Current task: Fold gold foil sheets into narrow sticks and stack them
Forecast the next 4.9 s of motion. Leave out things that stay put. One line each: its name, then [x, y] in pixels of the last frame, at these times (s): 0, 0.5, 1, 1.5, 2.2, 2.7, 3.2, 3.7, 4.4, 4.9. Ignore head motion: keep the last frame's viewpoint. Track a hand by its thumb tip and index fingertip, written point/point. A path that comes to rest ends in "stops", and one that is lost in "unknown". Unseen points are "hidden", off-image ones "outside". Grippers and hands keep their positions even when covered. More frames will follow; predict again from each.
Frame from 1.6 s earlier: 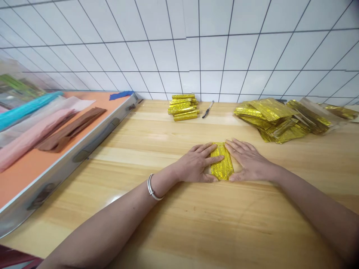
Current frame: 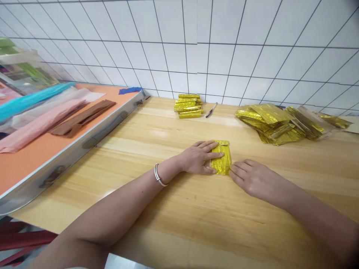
left hand: [214, 173]/[223, 154] [214, 172]/[222, 154] [211, 171]/[216, 168] [211, 170]/[212, 170] [209, 166]/[212, 167] [210, 164]/[212, 165] [210, 167]/[212, 169] [211, 164]/[209, 166] [211, 165]/[210, 166] [219, 172]/[222, 172]
right hand: [241, 177]/[227, 176] [239, 176]/[231, 173] [238, 172]/[231, 170] [234, 178]/[227, 166] [232, 176]/[225, 169] [233, 173]/[228, 167] [232, 174]/[228, 173] [231, 170]/[231, 173] [229, 172]/[227, 170] [228, 173]/[227, 172]

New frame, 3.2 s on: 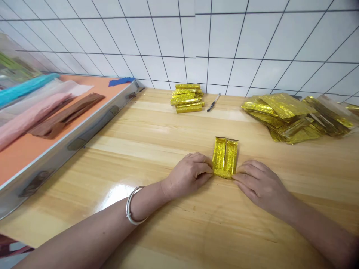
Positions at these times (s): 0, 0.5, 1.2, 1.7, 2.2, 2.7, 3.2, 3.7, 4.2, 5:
left hand: [212, 174]/[215, 175] [213, 169]/[211, 171] [214, 171]/[212, 171] [223, 180]/[226, 178] [221, 175]/[224, 170] [216, 170]/[210, 174] [215, 168]/[211, 168] [216, 171]/[211, 168] [233, 224]/[233, 184] [234, 223]/[234, 183]
right hand: [239, 181]/[233, 181] [237, 176]/[237, 180] [235, 179]/[233, 176] [234, 180]/[232, 179] [231, 176]/[237, 181] [233, 176]/[236, 181] stops

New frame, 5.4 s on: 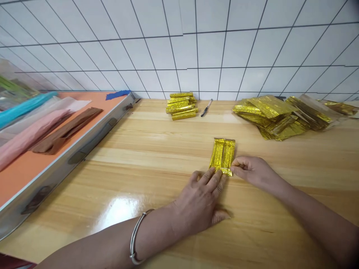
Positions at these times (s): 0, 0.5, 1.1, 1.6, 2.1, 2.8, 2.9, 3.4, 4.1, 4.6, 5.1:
folded gold foil sheet: [223, 156] [224, 157] [224, 157] [223, 158] [223, 156] [222, 155] [223, 156] [223, 155] [218, 165] [218, 163] [220, 168]
left hand: [235, 218]/[227, 177] [237, 217]/[231, 178] [241, 213]/[232, 179] [238, 215]/[228, 181] [224, 218]/[222, 179] [217, 203]/[220, 173] [218, 201]/[221, 174] [218, 201]/[221, 174] [228, 245]/[239, 219] [203, 168]/[207, 147] [200, 170]/[210, 158]
right hand: [232, 169]/[236, 174] [232, 171]/[237, 176] [233, 171]/[236, 174] [240, 186]/[227, 176] [230, 191]/[225, 176] [239, 193]/[228, 177] [239, 192]/[229, 178] [229, 190]/[224, 174] [241, 183]/[236, 172] [236, 182]/[235, 170] [233, 166]/[229, 156]

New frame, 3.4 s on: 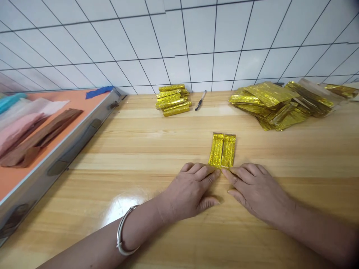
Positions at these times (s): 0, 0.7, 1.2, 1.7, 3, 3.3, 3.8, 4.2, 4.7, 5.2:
folded gold foil sheet: [223, 151] [217, 163] [218, 161] [221, 166] [223, 165] [218, 159] stops
left hand: [220, 203]/[221, 172] [235, 252]/[245, 221] [201, 168]/[205, 144] [198, 171]/[209, 156] [207, 172]/[214, 155] [205, 169]/[207, 152] [204, 165]/[206, 151] [206, 168]/[211, 160] [205, 168]/[209, 164] [204, 168]/[210, 158]
right hand: [232, 189]/[225, 172] [243, 181]/[238, 168] [239, 179]/[236, 166] [234, 163]/[229, 152] [240, 188]/[236, 163] [236, 177]/[229, 155] [238, 181]/[228, 157] [239, 182]/[228, 159] [240, 179]/[228, 159] [240, 177]/[229, 157]

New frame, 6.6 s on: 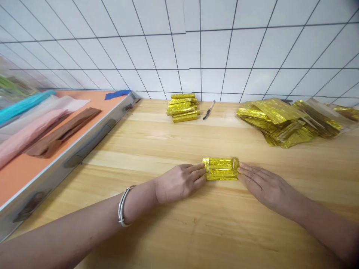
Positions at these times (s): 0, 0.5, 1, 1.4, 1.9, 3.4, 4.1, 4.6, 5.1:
left hand: [202, 182]/[208, 179] [200, 182]/[206, 179] [203, 175]/[205, 177] [203, 177]/[205, 179] [205, 182]/[208, 180] [209, 183]/[208, 182] [211, 177]/[216, 178] stops
right hand: [252, 183]/[237, 178] [247, 184]/[238, 178] [246, 180]/[241, 181] [246, 180]/[242, 179] [245, 180]/[243, 182] [245, 182]/[237, 183] [238, 178]/[235, 178] [235, 180]/[231, 178] [233, 176]/[232, 177]

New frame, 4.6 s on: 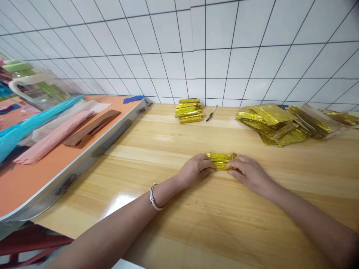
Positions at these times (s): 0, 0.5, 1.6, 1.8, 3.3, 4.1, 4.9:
left hand: [213, 169]/[217, 169] [212, 167]/[215, 169] [207, 164]/[210, 167] [207, 165]/[209, 168] [210, 171]/[209, 174] [213, 176]/[216, 174] [216, 179]/[219, 176]
right hand: [231, 171]/[228, 170] [230, 168]/[229, 170] [232, 169]/[232, 171] [232, 169]/[232, 171] [238, 168]/[238, 170] [239, 171]/[242, 172] [238, 170]/[240, 170]

